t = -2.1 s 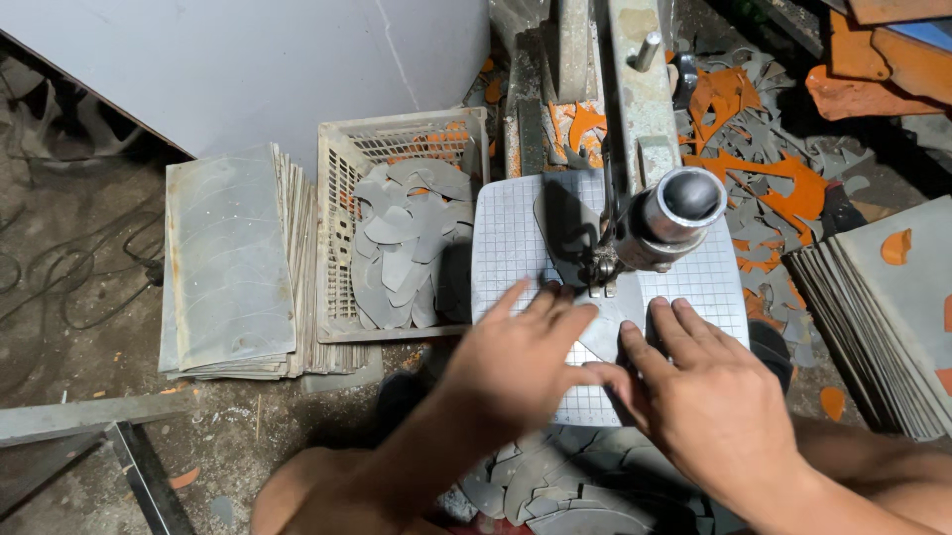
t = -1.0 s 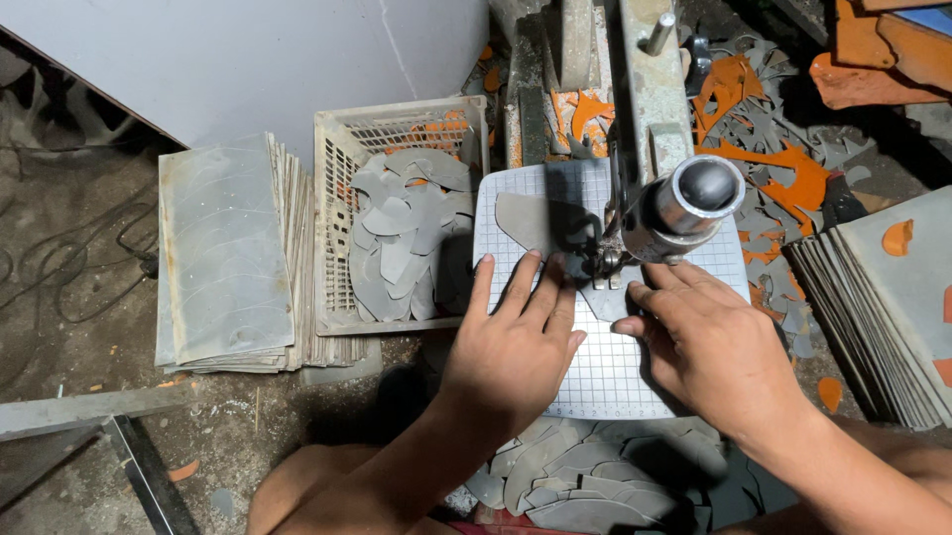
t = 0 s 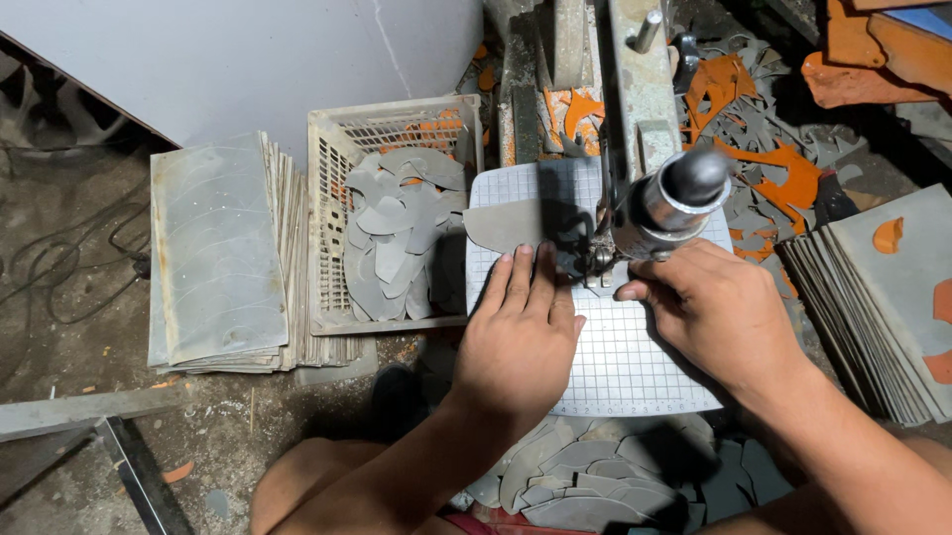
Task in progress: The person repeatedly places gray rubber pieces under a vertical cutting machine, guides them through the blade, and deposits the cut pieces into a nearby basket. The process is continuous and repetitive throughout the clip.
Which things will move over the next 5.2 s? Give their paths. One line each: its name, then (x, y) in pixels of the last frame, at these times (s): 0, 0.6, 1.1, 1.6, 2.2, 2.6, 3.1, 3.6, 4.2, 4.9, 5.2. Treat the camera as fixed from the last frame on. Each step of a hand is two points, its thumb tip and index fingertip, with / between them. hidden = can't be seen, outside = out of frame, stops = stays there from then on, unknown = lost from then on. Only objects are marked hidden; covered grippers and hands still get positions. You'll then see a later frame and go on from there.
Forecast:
curved gray rubber piece: (550, 232) (544, 222) (538, 206) (441, 195) (398, 199) (398, 199) (398, 199) hidden hidden hidden hidden
curved gray rubber piece: hidden hidden hidden hidden hidden hidden hidden (629, 504) (630, 321) (622, 308) (619, 305)
left hand: (580, 324)/(556, 268) (580, 312)/(550, 267) (570, 307)/(550, 290) (549, 309)/(547, 265) (378, 276)/(369, 233) (430, 420)/(432, 414) (552, 468)/(545, 456) (581, 510)/(568, 493) (595, 392)/(580, 343) (595, 359)/(581, 315) (587, 352)/(575, 308)
right hand: (631, 292)/(642, 273) (629, 279)/(641, 258) (661, 245)/(647, 215) (607, 212)/(592, 176) (764, 235)/(778, 233) (606, 379)/(604, 353) (580, 357)/(586, 325) (676, 483)/(656, 449) (690, 364)/(675, 298) (673, 322)/(671, 272) (670, 325)/(672, 275)

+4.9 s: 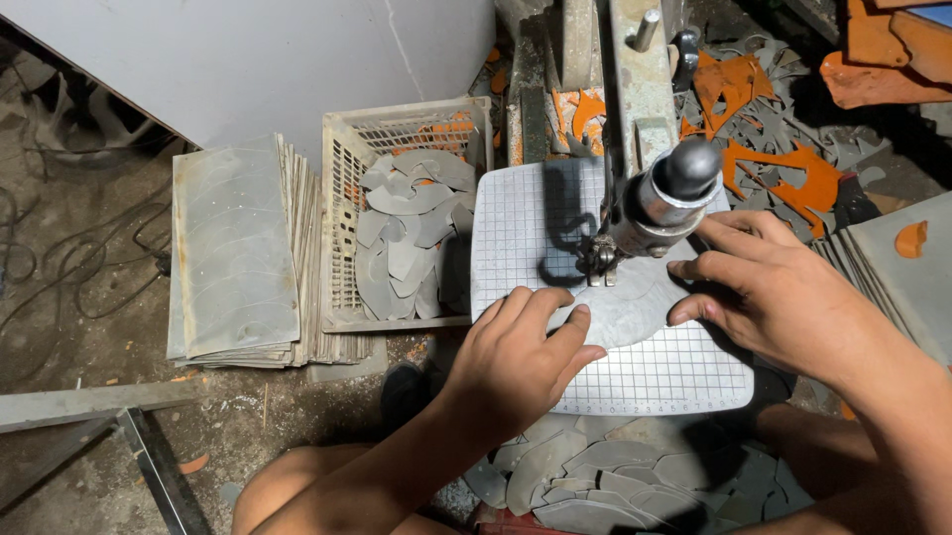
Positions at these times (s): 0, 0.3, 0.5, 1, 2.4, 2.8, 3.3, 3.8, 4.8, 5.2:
curved gray rubber piece: (628, 308) (625, 305) (621, 303) (612, 301) (617, 297) (615, 298) (614, 299) (608, 297) (619, 299) (620, 288)
left hand: (599, 358)/(585, 314) (591, 351)/(580, 307) (579, 340)/(574, 299) (557, 320)/(560, 291) (577, 339)/(545, 284) (595, 330)/(556, 263) (576, 302)/(550, 282) (563, 286)/(580, 229) (631, 353)/(576, 307) (614, 335)/(573, 287)
right hand: (681, 323)/(679, 272) (677, 326)/(680, 276) (682, 329)/(683, 287) (667, 335)/(677, 288) (670, 360)/(666, 305) (680, 370)/(668, 328) (641, 371)/(643, 330) (603, 362)/(619, 324) (655, 336)/(639, 274) (643, 333)/(645, 279)

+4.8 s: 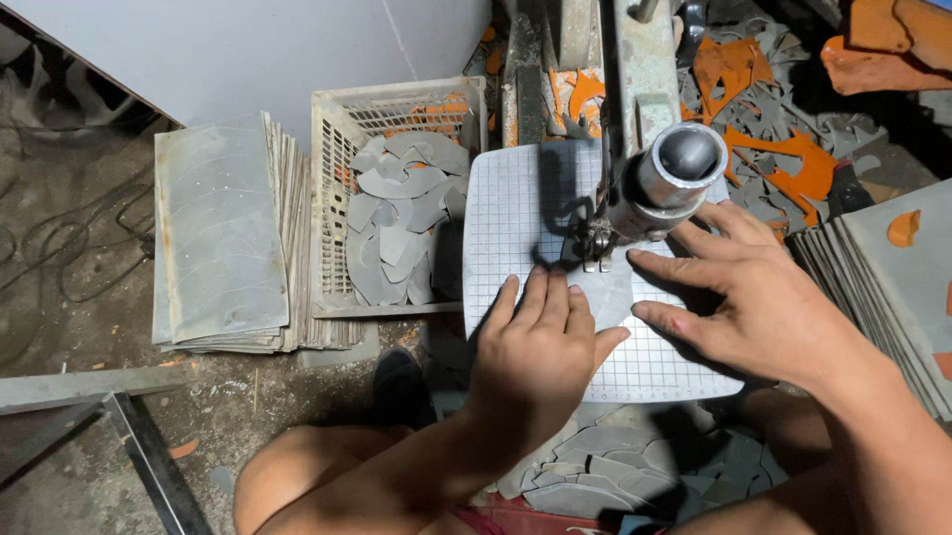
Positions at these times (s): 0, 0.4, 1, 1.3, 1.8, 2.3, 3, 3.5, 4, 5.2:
curved gray rubber piece: (613, 285) (614, 275) (615, 265) (617, 260) (623, 244) (623, 232) (590, 170) (387, 205) hidden hidden
left hand: (624, 340)/(569, 293) (607, 322)/(567, 274) (587, 300)/(570, 258) (572, 292)/(574, 257) (556, 272)/(577, 250) (537, 257)/(575, 227) (542, 209)/(562, 188) (357, 202)/(317, 209) (352, 239)/(328, 243) (479, 293)/(460, 287)
right hand: (648, 323)/(634, 261) (637, 321)/(640, 266) (641, 300)/(635, 260) (640, 299)/(634, 257) (635, 292)/(637, 246) (633, 282)/(640, 242) (621, 266)/(621, 240) (814, 283)/(855, 289) (556, 409)/(565, 375) (754, 334)/(737, 296)

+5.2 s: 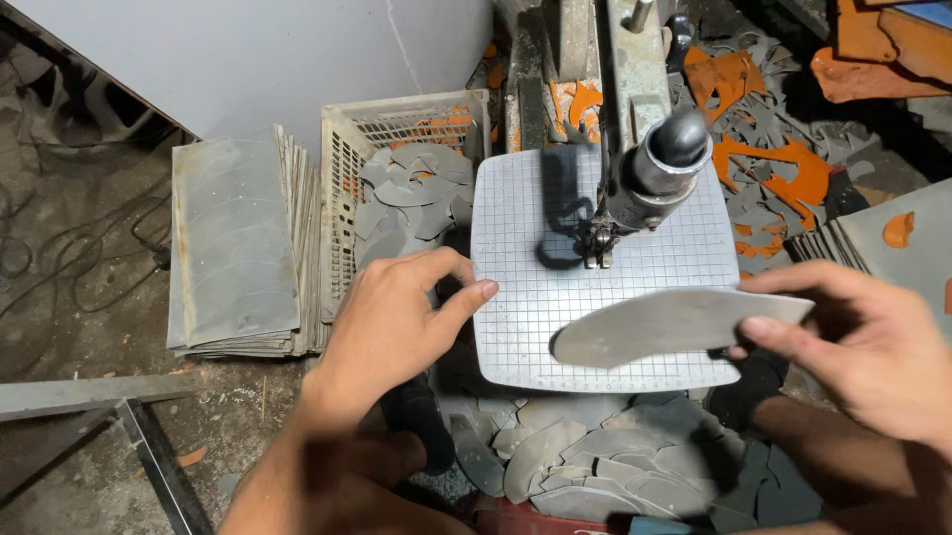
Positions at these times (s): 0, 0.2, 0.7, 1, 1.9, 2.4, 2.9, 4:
curved gray rubber piece: (677, 322) (632, 328) (589, 302) (589, 298) (600, 290) (613, 283) (618, 274) (581, 291)
left hand: (486, 290)/(467, 284) (547, 356)/(548, 317) (547, 322)/(529, 285) (539, 305)/(524, 270) (553, 307)/(528, 275) (572, 313)/(546, 292) (585, 317)/(566, 305) (520, 334)/(534, 298)
right hand: (752, 328)/(735, 292) (737, 372)/(718, 339) (644, 362)/(636, 328) (635, 356)/(629, 319) (650, 328)/(647, 297) (668, 296)/(673, 270) (666, 262)/(691, 233) (620, 319)/(629, 279)

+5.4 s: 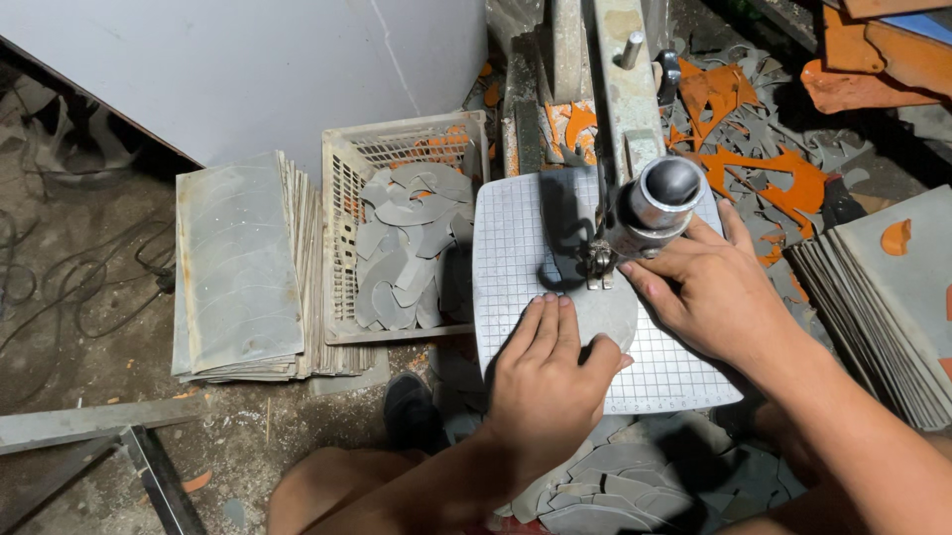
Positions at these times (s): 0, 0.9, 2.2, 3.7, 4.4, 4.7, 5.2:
curved gray rubber piece: (607, 305) (586, 271) (586, 268) (580, 245) (567, 238) (479, 219) hidden
left hand: (629, 363)/(591, 351) (642, 336)/(600, 330) (544, 268)/(547, 258) (536, 254)/(539, 245) (541, 274)/(553, 242) (462, 235)/(452, 209) (497, 189)/(499, 166)
right hand: (631, 279)/(630, 271) (636, 280)/(648, 265) (629, 309)/(640, 275) (640, 268)/(650, 254) (657, 199)/(661, 170) (782, 180)/(787, 166) (745, 351)/(738, 341)

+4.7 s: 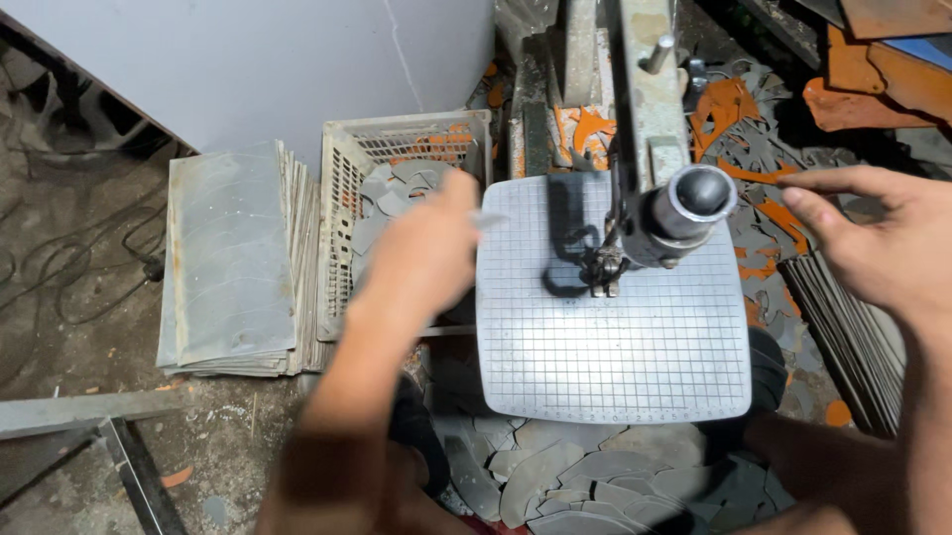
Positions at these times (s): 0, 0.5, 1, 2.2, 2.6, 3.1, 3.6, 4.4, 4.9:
curved gray rubber piece: hidden hidden hidden (591, 337) (591, 330) (592, 323) (602, 320) (620, 308) (621, 300)
left hand: (465, 235)/(455, 209) (503, 190)/(505, 167) (462, 245)/(461, 233) (549, 359)/(544, 322) (535, 335)/(534, 311) (540, 324)/(526, 304) (551, 332)/(538, 311) (586, 347)/(571, 315) (608, 346)/(582, 325)
right hand: (789, 195)/(794, 181) (740, 364)/(733, 353) (564, 434)/(567, 392) (659, 407)/(650, 357) (642, 391)/(639, 350) (640, 383)/(635, 343) (662, 355)/(657, 321) (679, 306)/(691, 287) (678, 275)/(701, 252)

